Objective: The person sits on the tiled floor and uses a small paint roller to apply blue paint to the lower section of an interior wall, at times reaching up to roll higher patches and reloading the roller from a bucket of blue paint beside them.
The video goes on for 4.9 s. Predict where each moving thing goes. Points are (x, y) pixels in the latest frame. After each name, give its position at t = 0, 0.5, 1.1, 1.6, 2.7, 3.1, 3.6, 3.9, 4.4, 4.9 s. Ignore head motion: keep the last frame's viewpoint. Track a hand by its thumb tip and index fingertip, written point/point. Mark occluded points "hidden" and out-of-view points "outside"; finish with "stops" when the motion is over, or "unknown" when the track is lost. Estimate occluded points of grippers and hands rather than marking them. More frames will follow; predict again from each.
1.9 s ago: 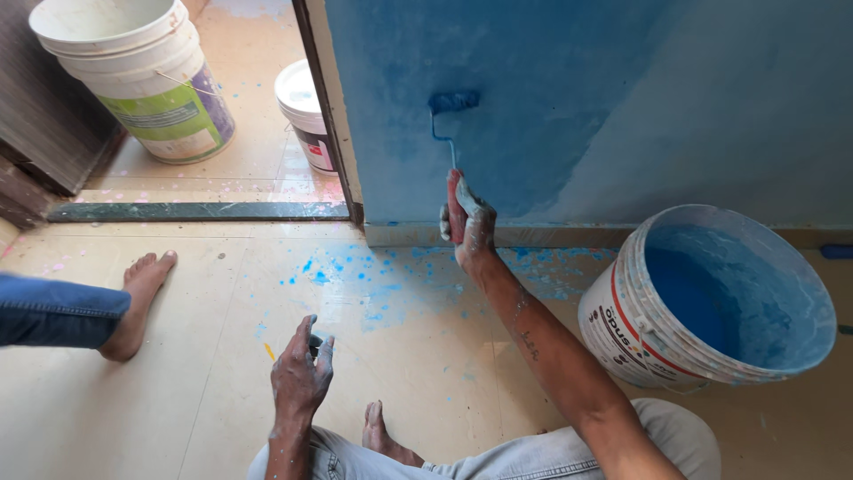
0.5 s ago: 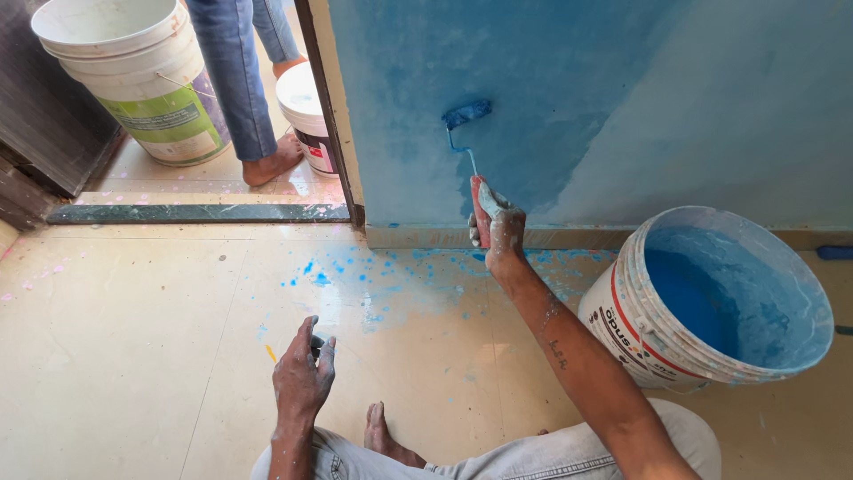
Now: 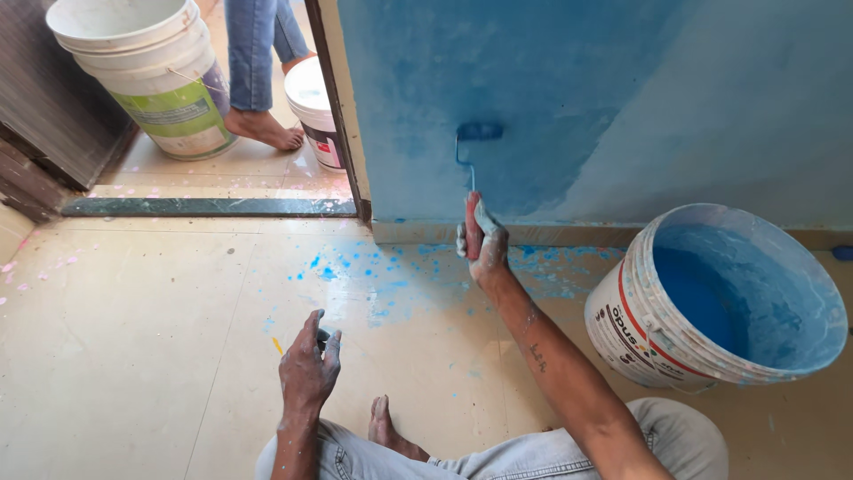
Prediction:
small paint roller with red handle: (473, 180) (462, 211) (455, 247) (455, 243) (446, 222) (446, 215) (448, 202) (448, 203) (448, 184) (443, 194)
left hand: (336, 335)/(319, 311) (333, 339)/(317, 315) (333, 342)/(316, 317) (334, 342)/(316, 317) (373, 333)/(364, 313) (445, 253)/(445, 247) (444, 238)/(448, 234) (444, 236)/(447, 235) (443, 224)/(445, 221) (440, 228)/(443, 226)
right hand: (481, 205)/(465, 206) (468, 234)/(457, 242) (459, 260)/(449, 265) (461, 258)/(452, 267) (454, 240)/(444, 247) (452, 236)/(441, 234) (456, 230)/(444, 227) (455, 227)/(445, 221) (456, 215)/(446, 208) (451, 221)/(443, 211)

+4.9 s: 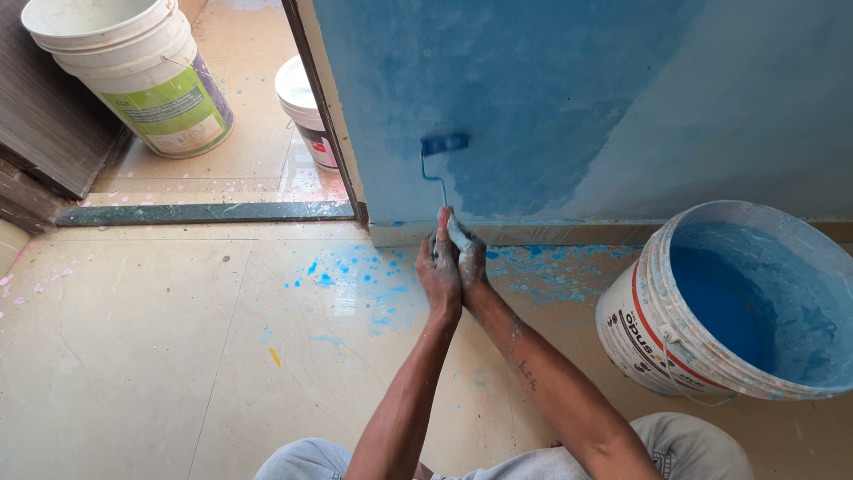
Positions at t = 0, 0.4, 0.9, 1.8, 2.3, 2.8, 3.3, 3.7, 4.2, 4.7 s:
small paint roller with red handle: (444, 193) (442, 206) (445, 234) (449, 247) (451, 255) (453, 260) (457, 257) (460, 244) (459, 226) (470, 241)
left hand: (441, 230)/(445, 227) (439, 241)/(444, 240) (443, 267)/(448, 269) (446, 280)/(452, 280) (448, 285)/(452, 285) (451, 290)/(456, 293) (455, 289)/(457, 290) (458, 278)/(460, 278) (455, 259)/(460, 264) (467, 268)/(482, 260)
right hand: (453, 222)/(445, 211) (451, 233)/(442, 224) (452, 259)/(443, 256) (457, 271)/(448, 265) (458, 277)/(450, 270) (460, 281)/(451, 276) (466, 282)/(455, 275) (468, 272)/(459, 264) (465, 250)/(455, 244) (482, 262)/(475, 260)

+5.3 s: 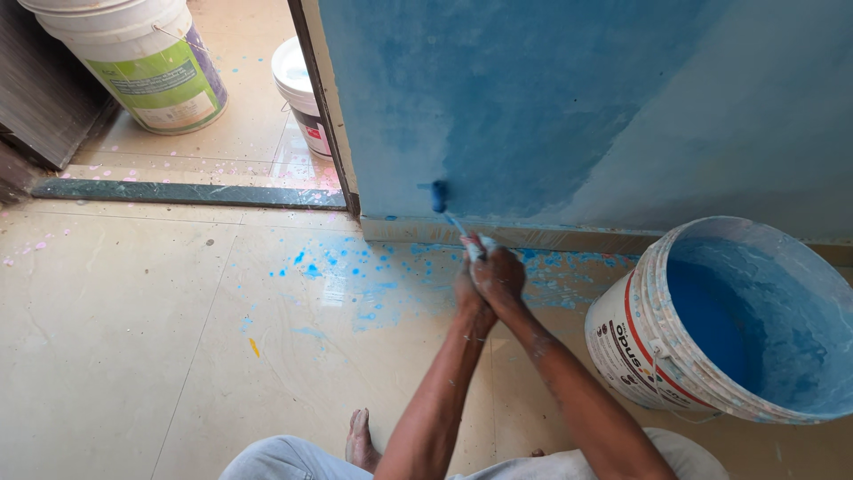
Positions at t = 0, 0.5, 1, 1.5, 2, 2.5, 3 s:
small paint roller with red handle: (457, 225) (446, 224) (440, 222) (434, 219) (431, 216) (428, 211) (432, 207)
left hand: (463, 250)/(486, 239) (459, 256)/(486, 244) (454, 249)/(478, 239) (447, 245)/(471, 236) (443, 242)/(467, 233) (439, 237)/(462, 224) (443, 234)/(469, 222)
right hand: (473, 246)/(482, 252) (459, 242)/(471, 249) (459, 242)/(468, 241) (451, 233)/(461, 235) (450, 236)/(457, 238) (444, 228)/(452, 230) (445, 226)/(456, 234)

